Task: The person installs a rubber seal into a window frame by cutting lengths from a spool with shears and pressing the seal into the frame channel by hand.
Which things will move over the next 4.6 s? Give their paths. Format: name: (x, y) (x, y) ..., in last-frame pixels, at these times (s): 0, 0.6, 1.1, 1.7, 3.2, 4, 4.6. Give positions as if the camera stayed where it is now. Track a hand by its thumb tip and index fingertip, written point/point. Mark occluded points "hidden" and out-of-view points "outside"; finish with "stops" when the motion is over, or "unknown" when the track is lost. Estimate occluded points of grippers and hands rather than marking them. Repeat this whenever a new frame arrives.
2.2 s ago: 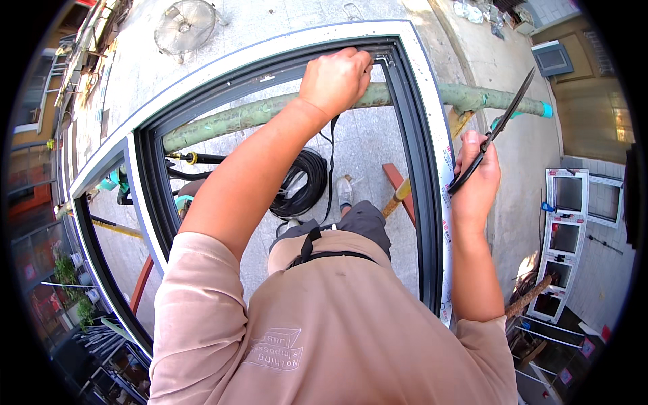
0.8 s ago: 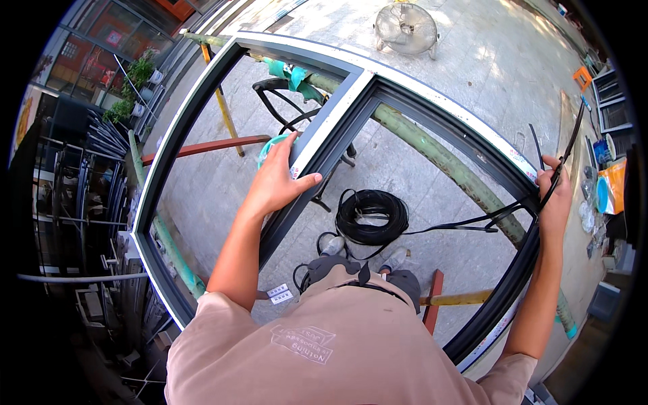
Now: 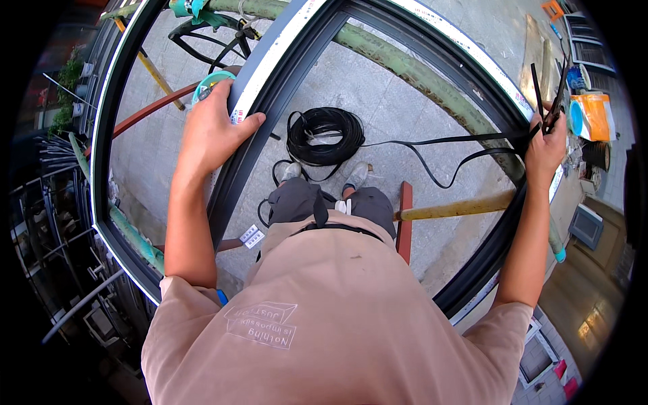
large black shears: (557, 103) (560, 122) (562, 127) (559, 109) (545, 91) (546, 93) (508, 71)
white and grey window frame: (278, 142) (282, 147) (277, 154) (285, 146) (276, 125) (319, 141) (319, 141)
black rubber seal strip: (476, 139) (477, 152) (480, 154) (479, 154) (479, 149) (457, 128) (421, 98)
left hand: (259, 117)/(232, 88) (254, 118)/(230, 84) (259, 123)/(235, 87) (261, 126)/(237, 89) (272, 115)/(264, 92) (454, 139)/(466, 101) (434, 120)/(441, 115)
right hand: (537, 112)/(544, 101) (539, 115)/(547, 108) (543, 117)/(550, 109) (538, 116)/(545, 109) (532, 106)/(540, 97) (504, 94)/(505, 72) (479, 83)/(477, 75)

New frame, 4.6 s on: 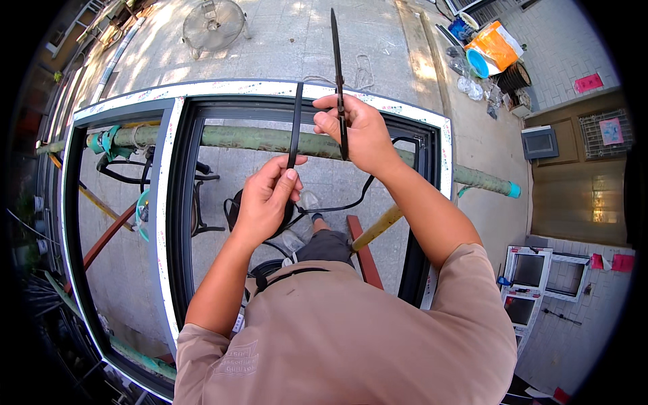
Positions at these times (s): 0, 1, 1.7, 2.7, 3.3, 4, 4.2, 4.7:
large black shears: (340, 89) (368, 85) (366, 89) (358, 88) (319, 115) (309, 140) (314, 139) (326, 145)
black rubber seal strip: (294, 152) (327, 176) (351, 185) (315, 185) (271, 157) (294, 204) (292, 197) (311, 199)
left hand: (294, 172)/(303, 162) (337, 179)/(342, 180) (360, 193)/(365, 188) (283, 219)/(288, 220) (258, 169)/(260, 158) (241, 220)/(237, 212) (243, 229)/(229, 216) (302, 225)/(301, 216)
right hand: (315, 120)/(318, 110) (339, 94)/(339, 100) (344, 97)/(339, 104) (333, 96)/(331, 103) (307, 144)/(312, 132) (308, 171)/(313, 164) (310, 173)/(314, 166) (322, 184)/(320, 173)

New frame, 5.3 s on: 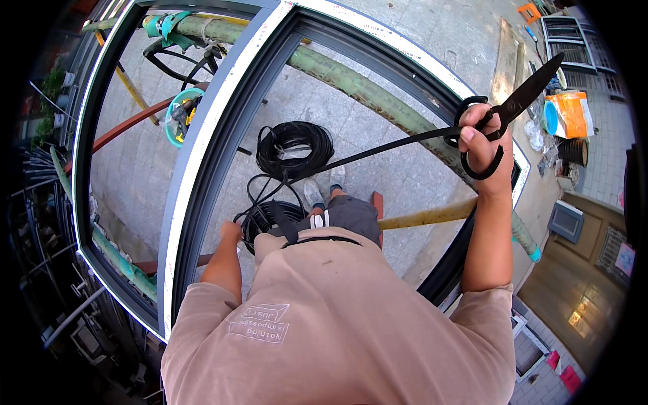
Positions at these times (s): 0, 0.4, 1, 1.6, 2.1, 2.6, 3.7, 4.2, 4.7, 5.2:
large black shears: (503, 113) (500, 125) (510, 121) (459, 103) (471, 102) (556, 146) (567, 157) (580, 178) (569, 165) (492, 143)
black rubber seal strip: (364, 154) (380, 154) (397, 141) (366, 58) (368, 66) (429, 91) (430, 88) (451, 100) (432, 87) (397, 87)
left hand: (240, 220)/(239, 228) (296, 190)/(292, 171) (348, 161)/(347, 169) (284, 68)/(278, 65) (269, 30)/(274, 25) (284, 29)/(283, 24) (284, 36)/(289, 30) (286, 32)/(288, 27) stops
right hand: (464, 132)/(467, 123) (457, 145)/(460, 133) (463, 130)/(467, 121) (428, 121)/(435, 112) (444, 119)/(449, 113) (536, 123)/(533, 120) (549, 134)/(545, 128) (568, 153)/(567, 148) (558, 143)/(555, 136) (494, 167)/(504, 163)

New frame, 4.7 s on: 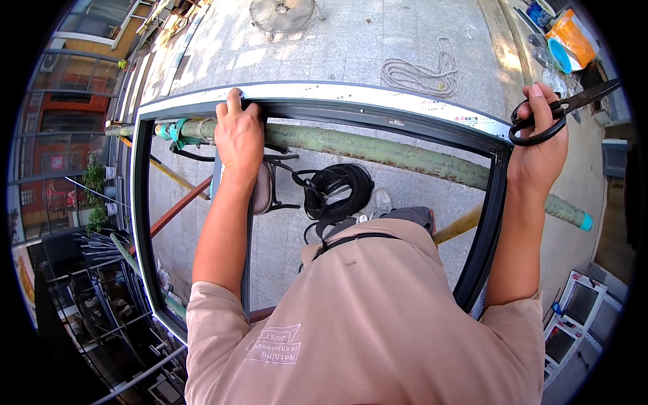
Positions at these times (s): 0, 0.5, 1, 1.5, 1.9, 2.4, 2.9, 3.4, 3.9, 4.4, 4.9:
large black shears: (562, 106) (464, 133) (420, 173) (424, 168) (426, 167) (431, 167) (440, 171) (439, 170) (439, 170) (441, 167) (387, 197)
black rubber seal strip: (375, 113) (372, 116) (387, 116) (390, 116) (388, 115) (382, 117) (369, 118) (369, 117) (369, 117) (355, 119) (319, 116)
left hand: (252, 119)/(254, 115) (251, 116)/(251, 111) (248, 118)/(249, 112) (249, 118)/(251, 112) (249, 118)/(250, 111) (252, 119)/(252, 114) (255, 115)/(253, 114) (254, 119)/(255, 114) (252, 118)/(252, 114) (251, 117)/(252, 114) (283, 153)/(281, 150)
right hand: (537, 89)/(532, 82) (478, 157)/(487, 147) (443, 182)/(445, 166) (447, 180)/(452, 158) (447, 182)/(454, 169) (455, 183)/(459, 178) (459, 192)/(463, 179) (461, 190)/(463, 179) (460, 190)/(463, 178) (461, 188)/(464, 169) (395, 226)/(402, 204)

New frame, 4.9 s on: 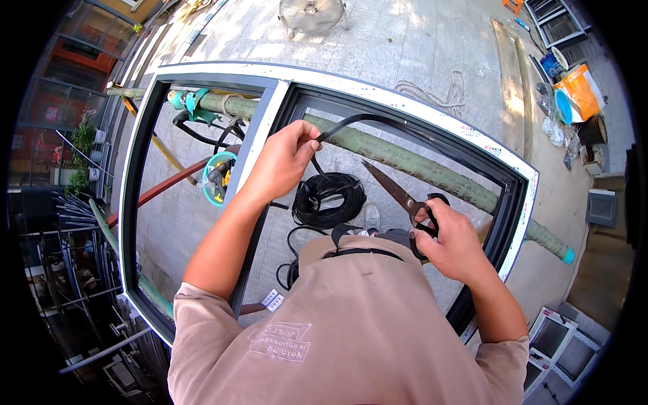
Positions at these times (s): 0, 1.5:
large black shears: (411, 207) (368, 221)
black rubber seal strip: (359, 117) (365, 168)
left hand: (315, 145)/(314, 142) (335, 200)/(350, 161)
right hand: (416, 234)/(424, 215) (360, 246)/(371, 250)

